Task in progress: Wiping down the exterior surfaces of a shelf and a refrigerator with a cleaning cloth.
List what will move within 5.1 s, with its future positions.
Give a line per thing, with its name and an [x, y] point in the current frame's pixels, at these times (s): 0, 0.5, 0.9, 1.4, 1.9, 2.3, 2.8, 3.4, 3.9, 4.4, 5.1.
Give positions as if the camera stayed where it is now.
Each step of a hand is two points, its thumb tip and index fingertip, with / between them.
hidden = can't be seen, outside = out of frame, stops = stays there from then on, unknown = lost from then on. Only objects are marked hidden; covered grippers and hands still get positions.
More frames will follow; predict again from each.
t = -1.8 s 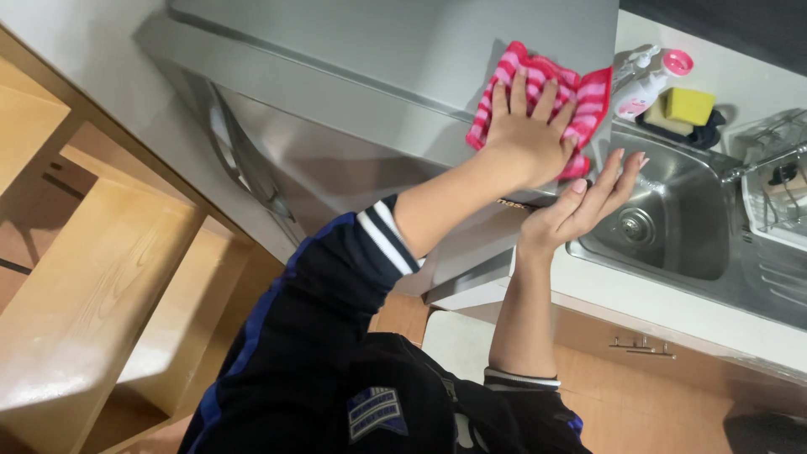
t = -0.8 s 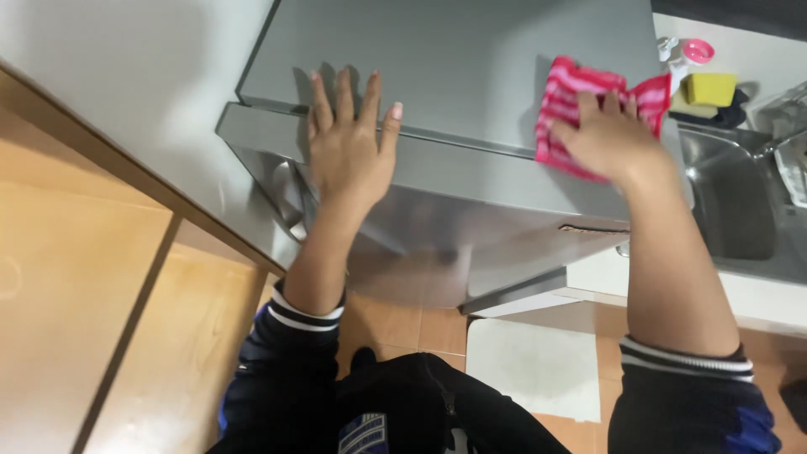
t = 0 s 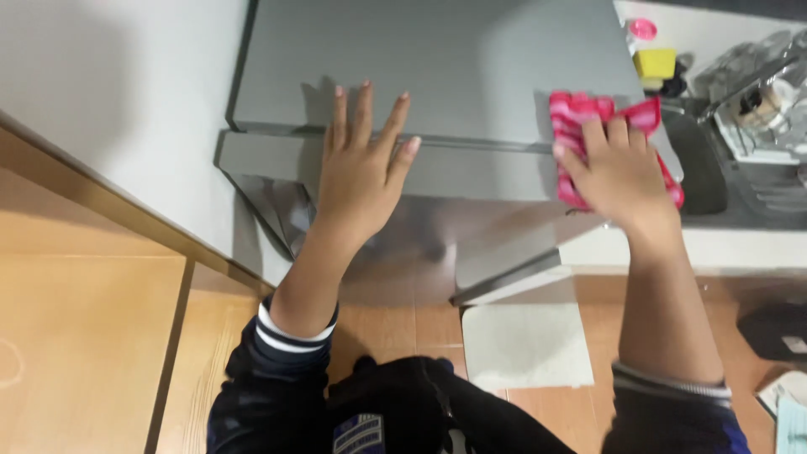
pink striped cleaning cloth: [612, 145] [625, 142] [623, 117] [621, 123] [508, 162] [610, 153] [443, 99] [525, 174] [447, 145] [583, 167] [654, 110]
left hand: [411, 140]/[398, 94] [397, 125]/[370, 89] [395, 121]/[366, 85] [393, 125]/[363, 88] [391, 126]/[361, 83] [386, 134]/[370, 94] [341, 161]/[318, 110] [341, 185]/[309, 114] [328, 196]/[300, 122] [330, 182]/[304, 114] [340, 160]/[313, 107]
right hand: [563, 136]/[582, 115] [576, 134]/[590, 107] [579, 114]/[588, 95] [576, 121]/[588, 101] [463, 179]/[482, 128] [560, 149]/[571, 117] [381, 113]/[397, 66] [484, 192]/[489, 154] [406, 171]/[408, 140] [565, 167]/[572, 156] [626, 105]/[631, 73]

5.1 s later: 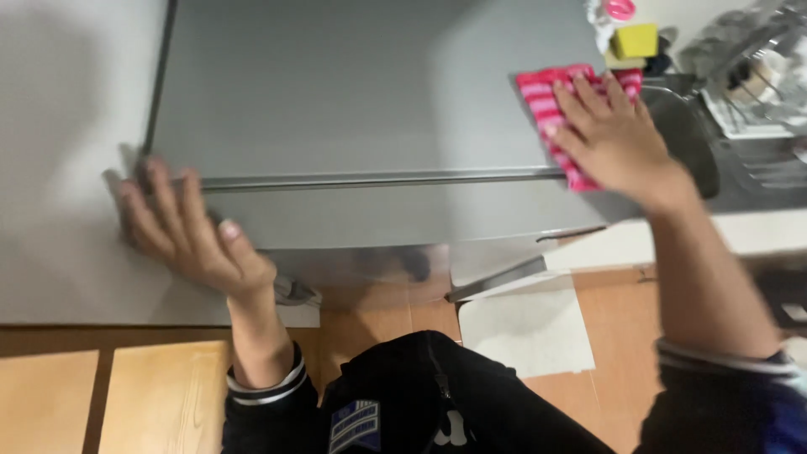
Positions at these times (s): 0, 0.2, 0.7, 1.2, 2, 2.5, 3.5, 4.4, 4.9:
pink striped cleaning cloth: [583, 124] [560, 67] [516, 68] [273, 141] [505, 46] [283, 185] [365, 243] [494, 226] [378, 255]
left hand: [220, 230]/[183, 176] [223, 229]/[198, 181] [222, 240]/[206, 183] [201, 234]/[163, 181] [205, 227]/[163, 184] [206, 229]/[145, 190] [206, 259]/[201, 202] [171, 248]/[154, 204] unknown
right hand: [550, 123]/[558, 83] [525, 64]/[539, 33] [484, 89]/[478, 69] [244, 177]/[218, 139] [465, 61]/[477, 56] [239, 215]/[229, 159] [344, 275]/[334, 256] [447, 247]/[467, 225] [369, 276]/[349, 265]

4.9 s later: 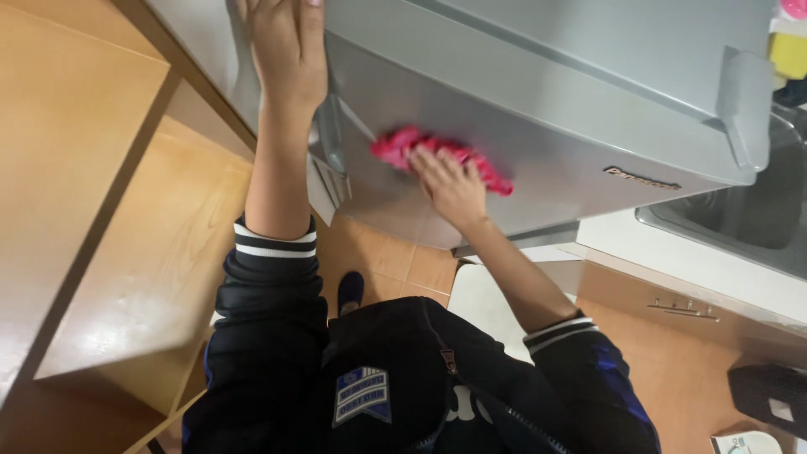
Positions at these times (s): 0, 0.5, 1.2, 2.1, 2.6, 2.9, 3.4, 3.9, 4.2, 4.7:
pink striped cleaning cloth: [441, 159] [384, 156] [349, 112] [335, 86] [514, 142] [641, 195] [642, 196] [551, 190] [474, 191] [420, 143]
right hand: [421, 177]/[411, 154] [386, 176]/[353, 152] [337, 139]/[301, 113] [288, 120]/[277, 77] [456, 153]/[484, 126] [578, 188]/[668, 205] [594, 187]/[644, 182] [491, 195]/[561, 190] [448, 198]/[453, 177] [392, 158]/[391, 133]

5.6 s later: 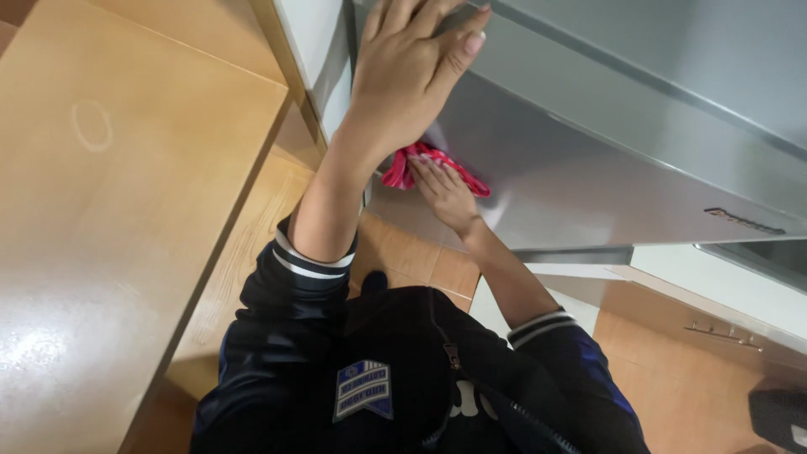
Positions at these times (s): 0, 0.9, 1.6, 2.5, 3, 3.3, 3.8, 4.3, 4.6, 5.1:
pink striped cleaning cloth: [432, 169] [403, 164] [396, 73] [520, 145] [790, 196] [619, 117] [750, 139] [661, 100] outside [637, 60]
left hand: [474, 41]/[488, 12] [466, 23]/[484, 26] [496, 2]/[483, 37] [538, 55]/[473, 23] [507, 44]/outside [508, 46]/outside [525, 49]/outside [713, 135]/[693, 74] outside [643, 96]/[658, 47]
right hand: [430, 179]/[412, 162] [392, 179]/[367, 164] [421, 77]/[394, 63] [479, 154]/[503, 126] [741, 210]/outside [574, 111]/[634, 71] [710, 109]/[749, 87] outside outside outside

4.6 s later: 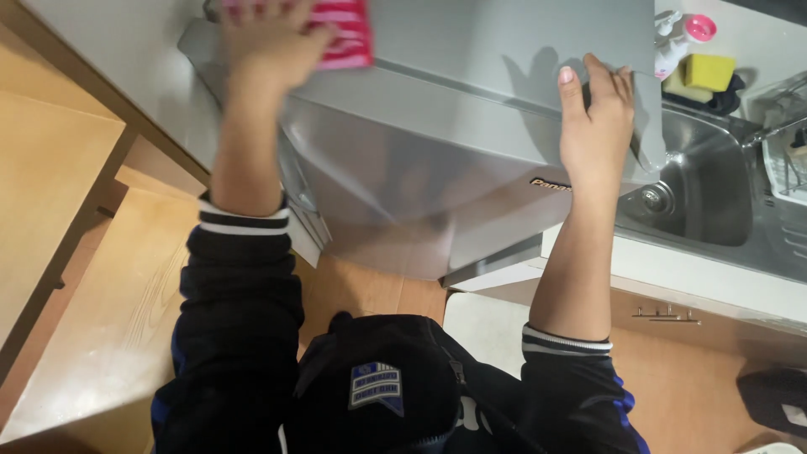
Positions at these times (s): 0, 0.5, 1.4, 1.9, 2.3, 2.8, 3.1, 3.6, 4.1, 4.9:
pink striped cleaning cloth: [303, 23] [410, 66] [284, 22] [313, 28] [388, 58] [311, 20] [374, 57] [413, 44] outside [371, 16]
left hand: [340, 28]/outside [419, 94]/[431, 53] [315, 21]/outside [347, 42]/[349, 12] [414, 80]/[415, 39] [353, 53]/[348, 22] [396, 75]/[405, 44] [443, 76]/[442, 41] outside [383, 58]/[386, 43]
right hand: [568, 70]/[586, 56] [564, 67]/[583, 48] [547, 72]/[576, 45] [534, 86]/[561, 52] [539, 82]/[567, 51] [543, 79]/[570, 52] [544, 77]/[570, 52] [545, 73]/[571, 50] [557, 76]/[579, 53] [603, 61]/[619, 39]

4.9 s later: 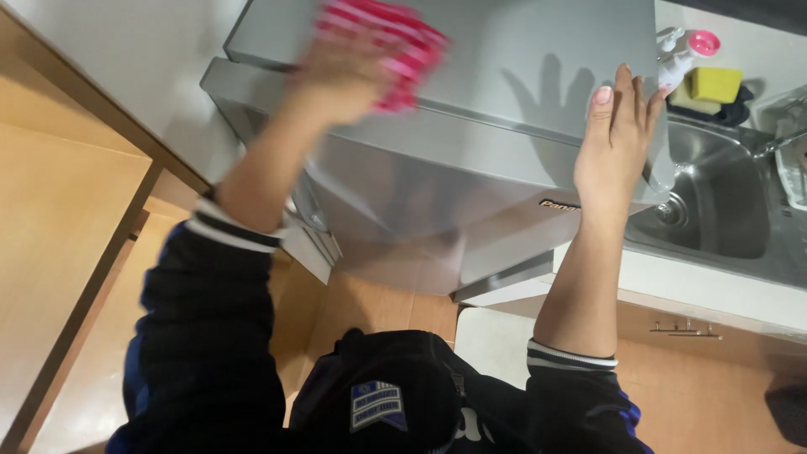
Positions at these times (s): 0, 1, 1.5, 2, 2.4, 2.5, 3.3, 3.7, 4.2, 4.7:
pink striped cleaning cloth: [376, 53] [273, 61] [440, 110] [284, 66] [502, 116] [504, 119] [461, 113] [598, 144] [633, 64] [577, 55]
left hand: [389, 92]/[392, 77] [309, 75]/[303, 40] [464, 137]/[469, 100] [329, 68]/[309, 32] [548, 131]/[528, 81] [529, 116]/[521, 62] [375, 89]/[365, 62] [378, 87]/[372, 56] [387, 89]/[379, 59] [389, 79]/[376, 44]
right hand: [608, 95]/[623, 69] [566, 106]/[585, 87] [569, 105]/[585, 87] [590, 93]/[605, 77] [593, 96]/[605, 79] [587, 96]/[604, 78] [422, 116]/[441, 77] [572, 136]/[597, 115] [618, 61]/[635, 37] [554, 60]/[562, 26]

